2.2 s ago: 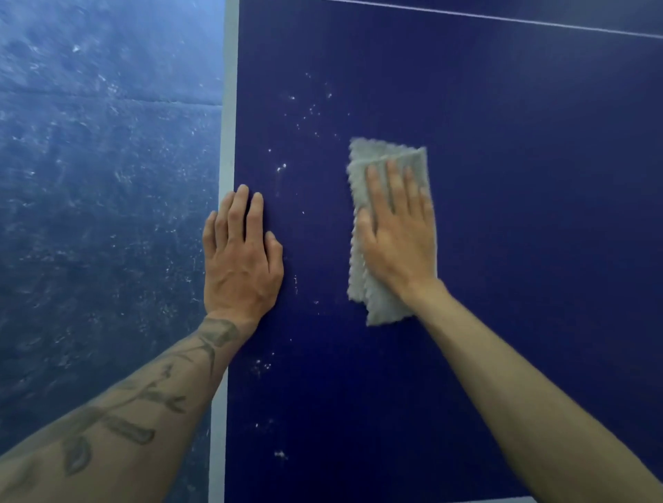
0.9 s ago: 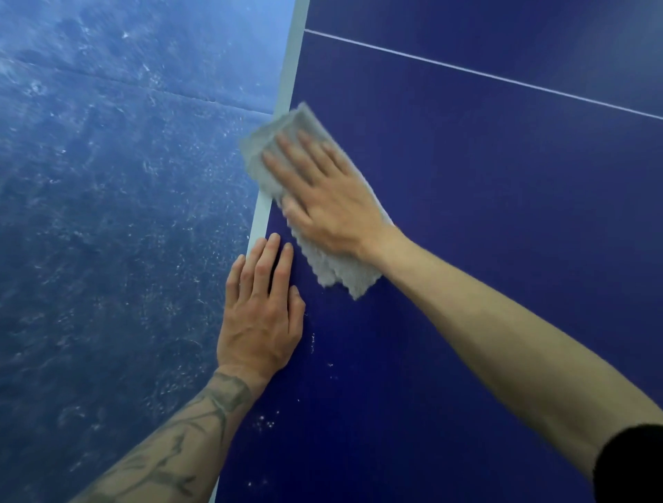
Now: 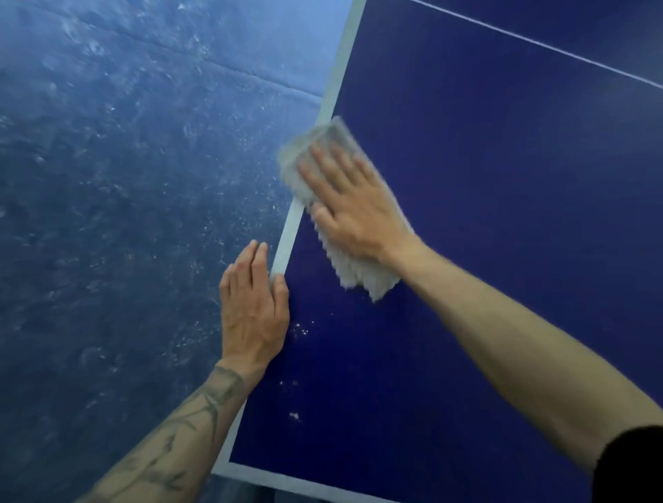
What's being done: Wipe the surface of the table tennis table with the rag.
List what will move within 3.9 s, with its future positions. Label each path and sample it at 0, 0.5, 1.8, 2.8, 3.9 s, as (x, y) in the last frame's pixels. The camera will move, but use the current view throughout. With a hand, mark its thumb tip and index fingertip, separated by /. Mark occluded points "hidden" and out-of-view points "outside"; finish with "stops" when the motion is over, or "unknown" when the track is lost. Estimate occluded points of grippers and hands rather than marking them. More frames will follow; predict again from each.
light gray rag: (347, 207) (342, 259) (359, 288) (353, 360) (248, 438)
left hand: (272, 275)/(260, 247) (271, 273)/(263, 253) (250, 327)/(249, 305) (244, 327)/(253, 319) (211, 410)/(226, 429)
right hand: (316, 201)/(303, 156) (317, 245)/(312, 199) (336, 264)/(345, 219) (338, 334)/(359, 291) (220, 435)/(229, 390)

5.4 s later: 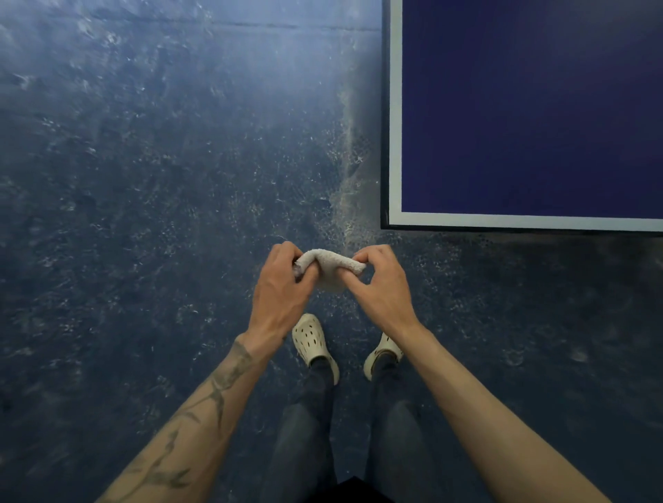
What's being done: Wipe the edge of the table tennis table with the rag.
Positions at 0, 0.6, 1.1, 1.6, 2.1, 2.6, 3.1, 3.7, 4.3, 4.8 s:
light gray rag: (328, 265) (356, 263) (447, 302) (423, 260) (445, 242) (469, 238) (524, 243) (563, 246) outside outside
left hand: (314, 264)/(303, 269) (335, 246)/(350, 249) (433, 219)/(459, 231) (486, 122)/(485, 126) (517, 191)/(536, 179) (553, 191)/(536, 187) (547, 191)/(532, 187) (636, 185)/(657, 171) outside outside
right hand: (340, 269)/(350, 269) (354, 272)/(353, 251) (451, 315)/(449, 303) (427, 261)/(441, 251) (434, 238)/(451, 236) (481, 242)/(472, 234) (527, 235)/(529, 236) (564, 239)/(570, 239) outside outside

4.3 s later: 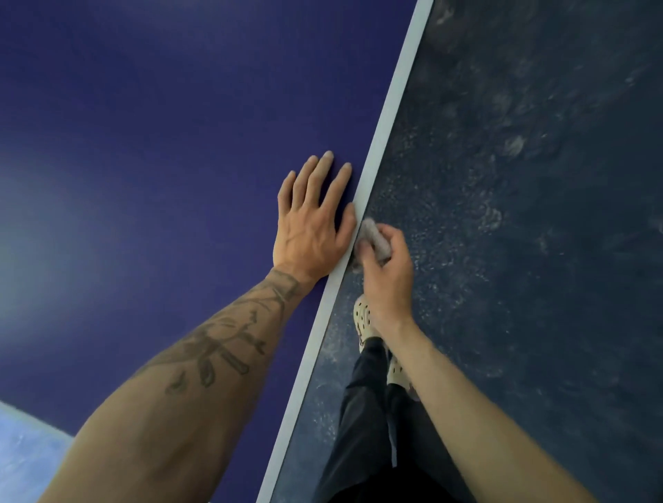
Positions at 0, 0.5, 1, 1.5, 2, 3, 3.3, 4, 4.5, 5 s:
light gray rag: (371, 241) (394, 170) (420, 99) (446, 11) outside outside outside outside outside outside
left hand: (345, 201)/(340, 163) (346, 200)/(340, 163) (400, 24)/outside (400, 16)/outside (398, 17)/outside outside outside outside outside outside
right hand: (362, 241)/(366, 232) (388, 169)/(390, 159) (411, 98)/(414, 86) (438, 10)/(441, 0) outside outside outside outside outside outside

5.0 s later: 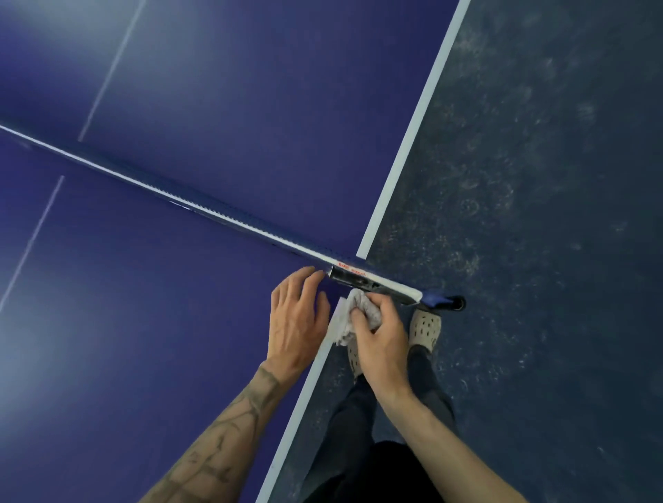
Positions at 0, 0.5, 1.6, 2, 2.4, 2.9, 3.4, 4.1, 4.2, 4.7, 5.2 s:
light gray rag: (357, 313) (426, 202) (418, 165) (426, 140) (435, 117) (461, 57) (481, 10) outside outside outside outside
left hand: (317, 294)/(318, 273) (352, 185)/(356, 161) (393, 139)/(394, 115) (429, 68)/(425, 46) (426, 71)/(423, 43) (436, 48)/(430, 26) outside outside outside outside outside
right hand: (357, 309)/(358, 301) (426, 192)/(430, 185) (412, 163)/(416, 159) (422, 139)/(426, 134) (429, 122)/(434, 111) (455, 55)/(458, 52) (477, 11)/(480, 3) outside outside outside outside

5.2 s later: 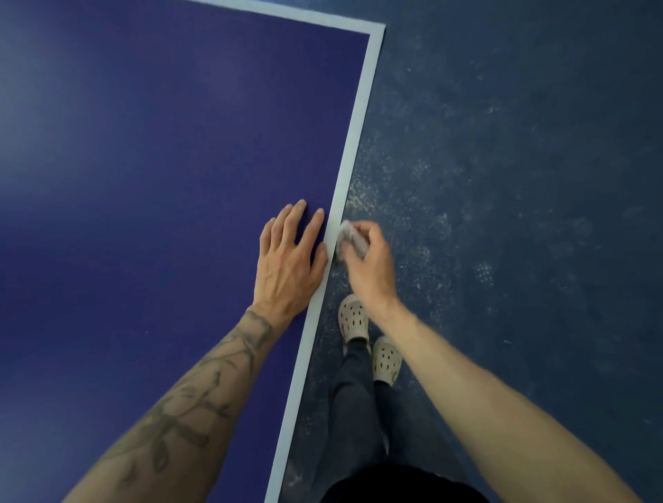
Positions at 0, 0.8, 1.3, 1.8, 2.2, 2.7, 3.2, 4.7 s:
light gray rag: (350, 240) (365, 174) (370, 153) (377, 123) (390, 19) (313, 2) (287, 0) outside
left hand: (317, 240)/(312, 207) (352, 112)/(342, 75) (349, 114)/(341, 73) (352, 108)/(342, 73) (327, 38)/(310, 20) (220, 7)/(193, 16) (221, 15)/(190, 13) outside
right hand: (343, 241)/(346, 232) (357, 172)/(359, 165) (362, 152)/(366, 145) (371, 117)/(374, 113) (389, 20)/(390, 6) (312, 9)/(307, 5) (291, 9)/outside outside

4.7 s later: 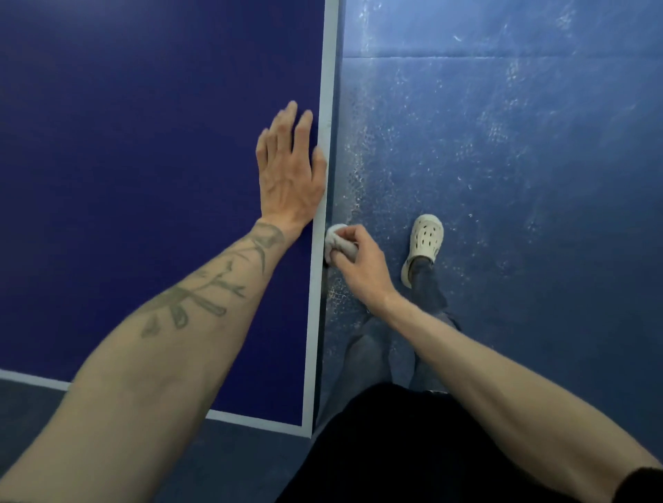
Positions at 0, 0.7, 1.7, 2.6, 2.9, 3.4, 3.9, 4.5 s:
light gray rag: (339, 243) (349, 95) (353, 11) outside outside outside outside outside
left hand: (310, 149)/(300, 118) (309, 64)/(298, 21) outside outside outside outside outside outside
right hand: (338, 255)/(332, 243) (345, 108)/(345, 83) (354, 20)/(349, 1) outside outside outside outside outside

